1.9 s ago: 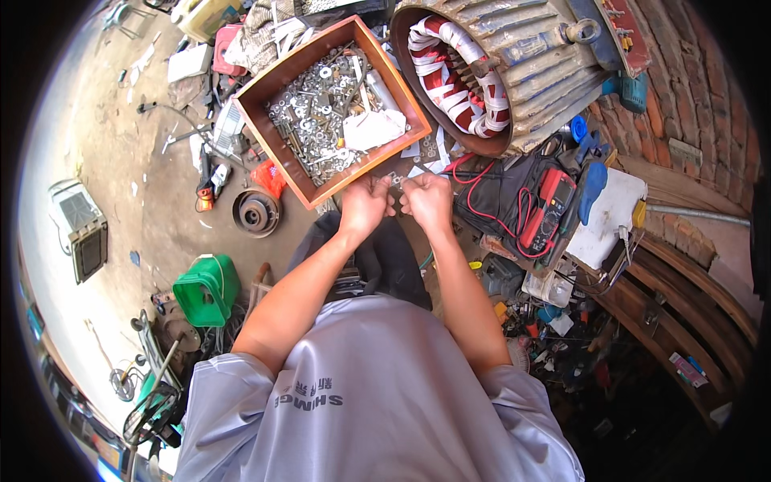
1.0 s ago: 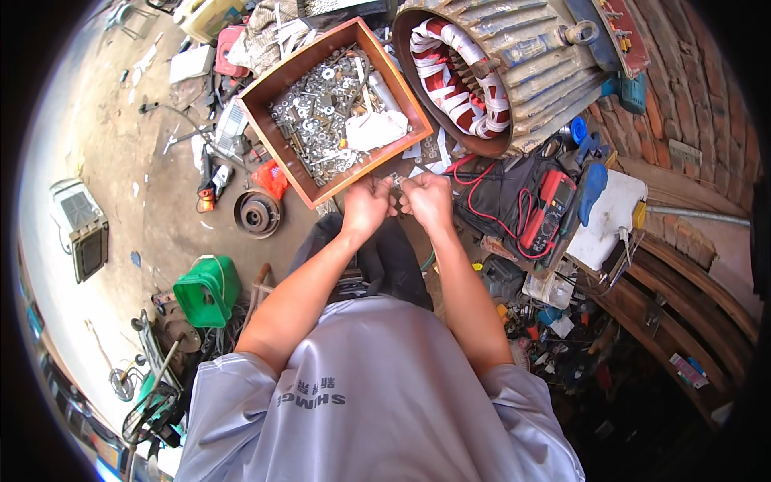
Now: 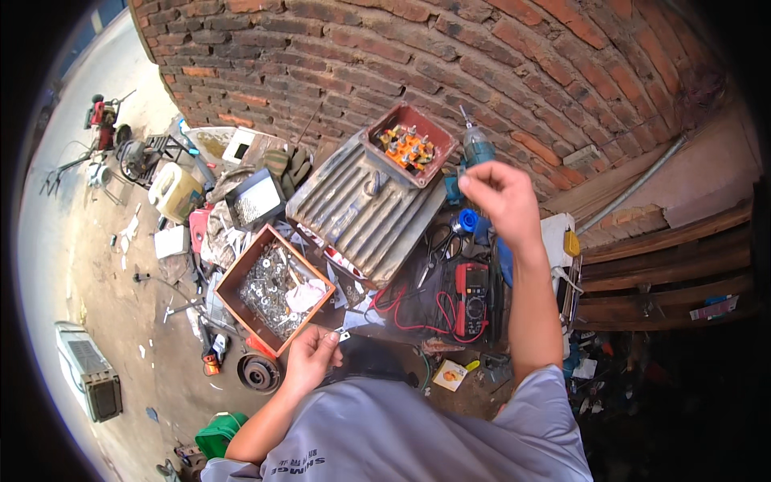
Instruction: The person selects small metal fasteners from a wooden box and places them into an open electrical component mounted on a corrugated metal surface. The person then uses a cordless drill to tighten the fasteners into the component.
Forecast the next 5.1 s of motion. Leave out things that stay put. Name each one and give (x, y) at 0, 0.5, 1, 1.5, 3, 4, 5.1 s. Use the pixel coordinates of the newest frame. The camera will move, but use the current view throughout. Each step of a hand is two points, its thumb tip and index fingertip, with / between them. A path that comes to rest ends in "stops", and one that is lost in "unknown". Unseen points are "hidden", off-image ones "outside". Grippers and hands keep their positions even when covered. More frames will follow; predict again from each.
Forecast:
flat metal link plate with holes: (461, 171) (411, 130) (414, 133) (420, 126) hidden hidden hidden
flat metal link plate with holes: (343, 336) (328, 327) (329, 317) (346, 283) (380, 163) (408, 150) hidden
left hand: (333, 334)/(334, 344) (321, 327)/(323, 337) (322, 318)/(323, 328) (333, 285)/(337, 297) (369, 158)/(360, 181) (251, 198)/(251, 198) (264, 325)/(255, 317)
right hand: (462, 181)/(461, 183) (420, 135)/(419, 136) (420, 138)/(427, 140) (380, 266)/(371, 249) (395, 166)/(392, 157) (415, 149)/(417, 152) (294, 308)/(293, 308)

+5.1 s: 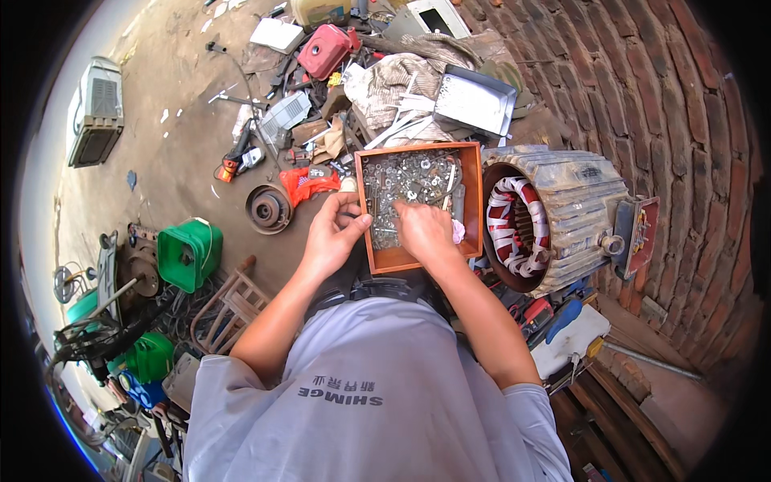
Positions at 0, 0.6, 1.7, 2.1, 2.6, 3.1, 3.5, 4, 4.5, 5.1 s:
left hand: (368, 219)/(359, 199) (370, 219)/(359, 199) (363, 213)/(365, 207) (384, 231)/(401, 230) (350, 236)/(359, 222) (344, 222)/(350, 216) (345, 219)/(353, 213) (345, 218)/(354, 212) (346, 217)/(354, 211) (371, 222)/(379, 214)
right hand: (404, 220)/(401, 217) (393, 209)/(393, 207) (403, 206)/(406, 200) (416, 239)/(413, 229) (416, 211)/(416, 205) (401, 219)/(403, 213) (418, 210)/(418, 204) (413, 182)/(423, 185) (398, 213)/(406, 213) (413, 207)/(412, 206)

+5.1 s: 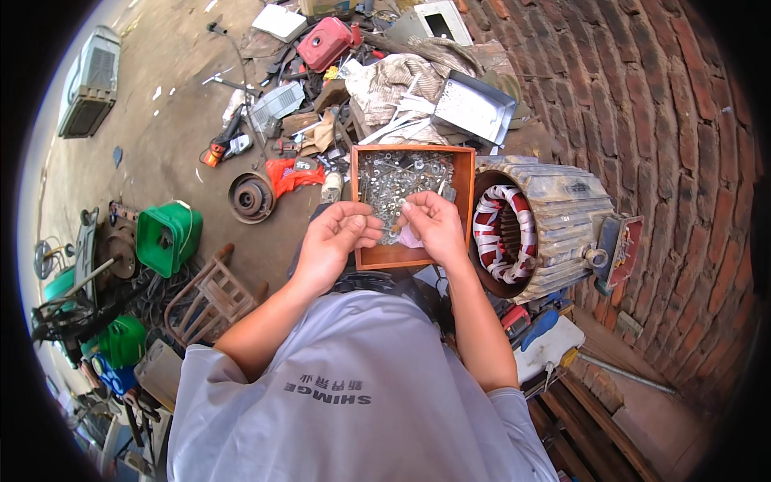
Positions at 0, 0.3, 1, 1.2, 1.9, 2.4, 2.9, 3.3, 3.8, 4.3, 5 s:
small round metal washer: (402, 204) (414, 214) (404, 234) (406, 240) (548, 243) (615, 245) (617, 248) hidden hidden hidden hidden
left hand: (361, 217)/(369, 210) (405, 222)/(411, 209) (400, 233)/(401, 241) (405, 241)/(402, 252) (408, 255)/(406, 256) (416, 253)/(412, 256) (425, 261)/(421, 263) (440, 275)/(440, 275) (446, 291)/(449, 290) (482, 310)/(480, 310) (491, 308)/(491, 306)
right hand: (403, 206)/(401, 206) (417, 218)/(411, 217) (409, 239)/(403, 229) (410, 248)/(405, 237) (552, 299)/(557, 296) (618, 251)/(618, 243) (620, 254)/(621, 248) (624, 260)/(623, 254) (610, 293)/(610, 288) (505, 341)/(524, 326) (616, 258)/(622, 256)

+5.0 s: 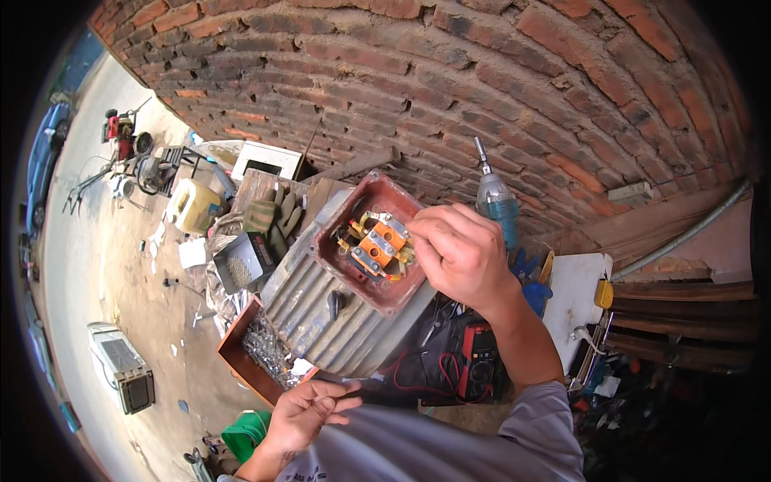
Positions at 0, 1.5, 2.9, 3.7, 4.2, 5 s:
left hand: (330, 398)/(345, 392) (392, 384)/(389, 347) (375, 289)/(348, 296) (372, 275)/(380, 258) (395, 255)/(386, 243) (315, 303)/(303, 277)
right hand: (422, 235)/(418, 230) (392, 376)/(401, 355) (541, 247)/(535, 246) (393, 235)/(393, 233) (394, 215)/(393, 211) (466, 234)/(458, 228)

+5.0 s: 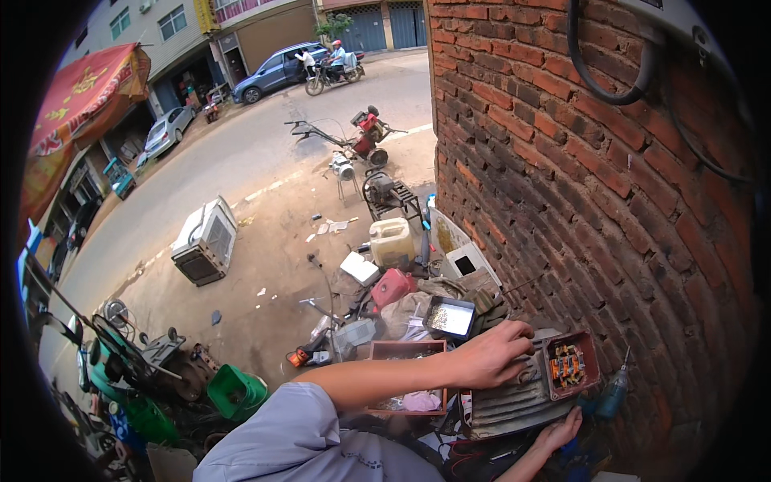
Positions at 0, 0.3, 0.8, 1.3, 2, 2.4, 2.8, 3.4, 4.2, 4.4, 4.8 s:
left hand: (519, 368)/(529, 350) (424, 351)/(428, 342) (379, 356)/(382, 351) (368, 365)/(371, 360) (427, 328)/(432, 325) (453, 330)/(459, 328) (452, 332)/(456, 328) (452, 335)/(455, 332) (452, 337)/(453, 333) (449, 337)/(455, 330) (455, 329)/(460, 324)
right hand: (579, 407)/(576, 401) (571, 421)/(574, 417) (571, 376)/(574, 374) (574, 372)/(579, 367) (586, 377)/(590, 374) (571, 416)/(571, 419) (554, 413)/(559, 411) (548, 421)/(552, 420) (535, 430)/(539, 429) (532, 432)/(536, 431) (528, 434)/(532, 433)

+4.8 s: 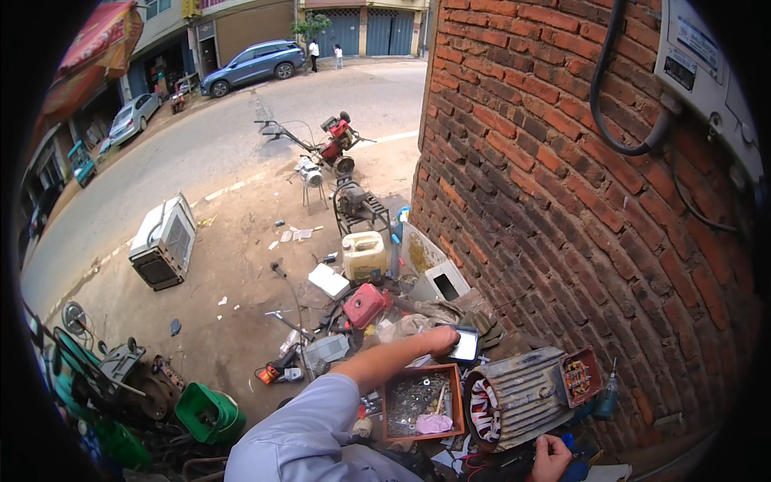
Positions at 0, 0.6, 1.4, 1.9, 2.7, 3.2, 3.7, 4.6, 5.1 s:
small metal nut: hidden (485, 391) (555, 407) (580, 369) hidden hidden hidden hidden hidden
left hand: (448, 349)/(451, 344) (474, 389)/(482, 387) (444, 426)/(443, 423) (431, 438)/(429, 435) (431, 449)/(433, 447) (430, 453)/(432, 450) (433, 455)/(436, 452) (442, 441)/(451, 437) (454, 440)/(459, 432)
right hand: (541, 440)/(543, 438) (488, 409)/(493, 399) (555, 409)/(559, 406) (587, 378)/(585, 373) (588, 375)/(595, 375) (588, 374)/(597, 376) (589, 376)/(597, 377) (567, 392)/(569, 396) (459, 444)/(460, 437)

